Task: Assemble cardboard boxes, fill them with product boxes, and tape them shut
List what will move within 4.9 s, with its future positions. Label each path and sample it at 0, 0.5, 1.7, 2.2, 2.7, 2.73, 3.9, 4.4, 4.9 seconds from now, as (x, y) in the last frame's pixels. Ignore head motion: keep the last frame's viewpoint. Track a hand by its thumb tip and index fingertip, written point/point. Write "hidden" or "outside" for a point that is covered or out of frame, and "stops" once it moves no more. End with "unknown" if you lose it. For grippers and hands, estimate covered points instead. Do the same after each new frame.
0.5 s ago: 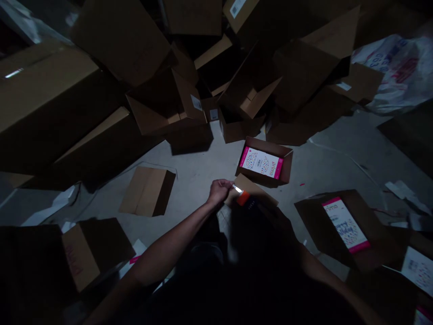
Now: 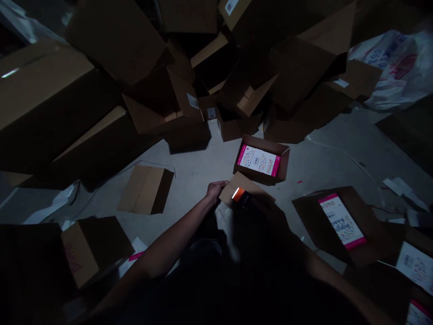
orange and blue tape dispenser: (246, 200) (248, 202) hidden hidden (303, 154) (306, 153) hidden (291, 176) (265, 188)
small cardboard box: (247, 192) (252, 193) (252, 193) (205, 187) (123, 187) stops
small cardboard box with pink product boxes: (261, 161) (261, 161) (261, 161) (261, 161) (261, 161) (261, 161) (248, 183) (249, 183) (246, 183)
left hand: (231, 180)/(229, 183) (232, 181)/(232, 183) (247, 195)/(248, 182) (190, 170)/(186, 166) (162, 173)/(152, 158) (182, 174)/(174, 156) (233, 195)/(240, 180) (239, 191)/(231, 164) (236, 192)/(241, 179)
right hand: (257, 209)/(255, 198) (265, 221)/(258, 204) unknown

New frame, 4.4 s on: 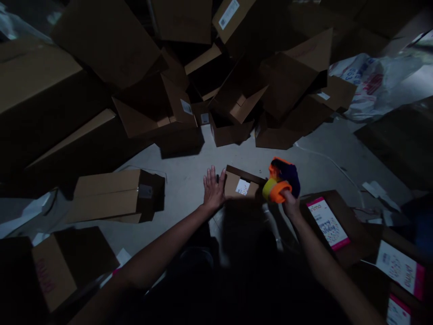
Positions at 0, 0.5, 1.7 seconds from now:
orange and blue tape dispenser: (281, 181) (258, 194) (245, 196)
left hand: (232, 197)/(224, 171) (229, 199)/(234, 185) (216, 177)/(213, 184)
right hand: (278, 189)/(275, 186) (258, 204)/(265, 199) (259, 206)/(255, 190)

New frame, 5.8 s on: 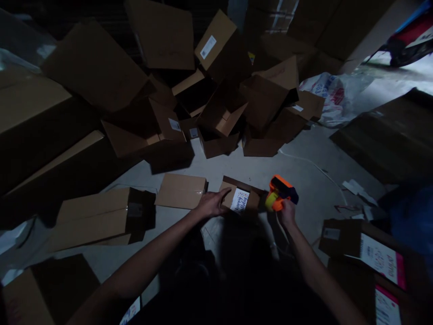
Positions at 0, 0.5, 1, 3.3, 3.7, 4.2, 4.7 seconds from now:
orange and blue tape dispenser: hidden (263, 208) (269, 187) hidden (243, 203) (279, 224) (282, 228)
left hand: (226, 212)/(229, 190) (226, 213)/(216, 190) (232, 202)/(223, 180) (220, 189)/(219, 192) (221, 187)/(224, 195) (226, 188)/(223, 188) (262, 226)/(266, 212)

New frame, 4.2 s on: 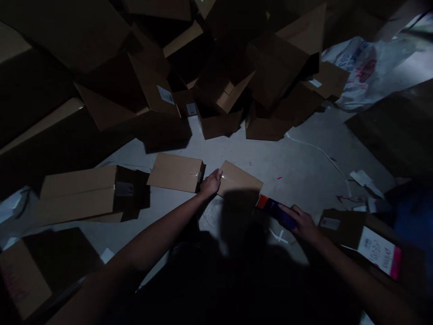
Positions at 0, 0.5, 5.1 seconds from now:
orange and blue tape dispenser: (276, 210) (278, 215) (289, 195)
small cardboard box with pink product boxes: (239, 185) (235, 183) (172, 159)
left hand: (222, 172)/(219, 171) (257, 212)/(263, 199) (250, 188)/(255, 180)
right hand: (287, 218)/(278, 205) (293, 225)/(279, 210) (285, 204)/(289, 199)

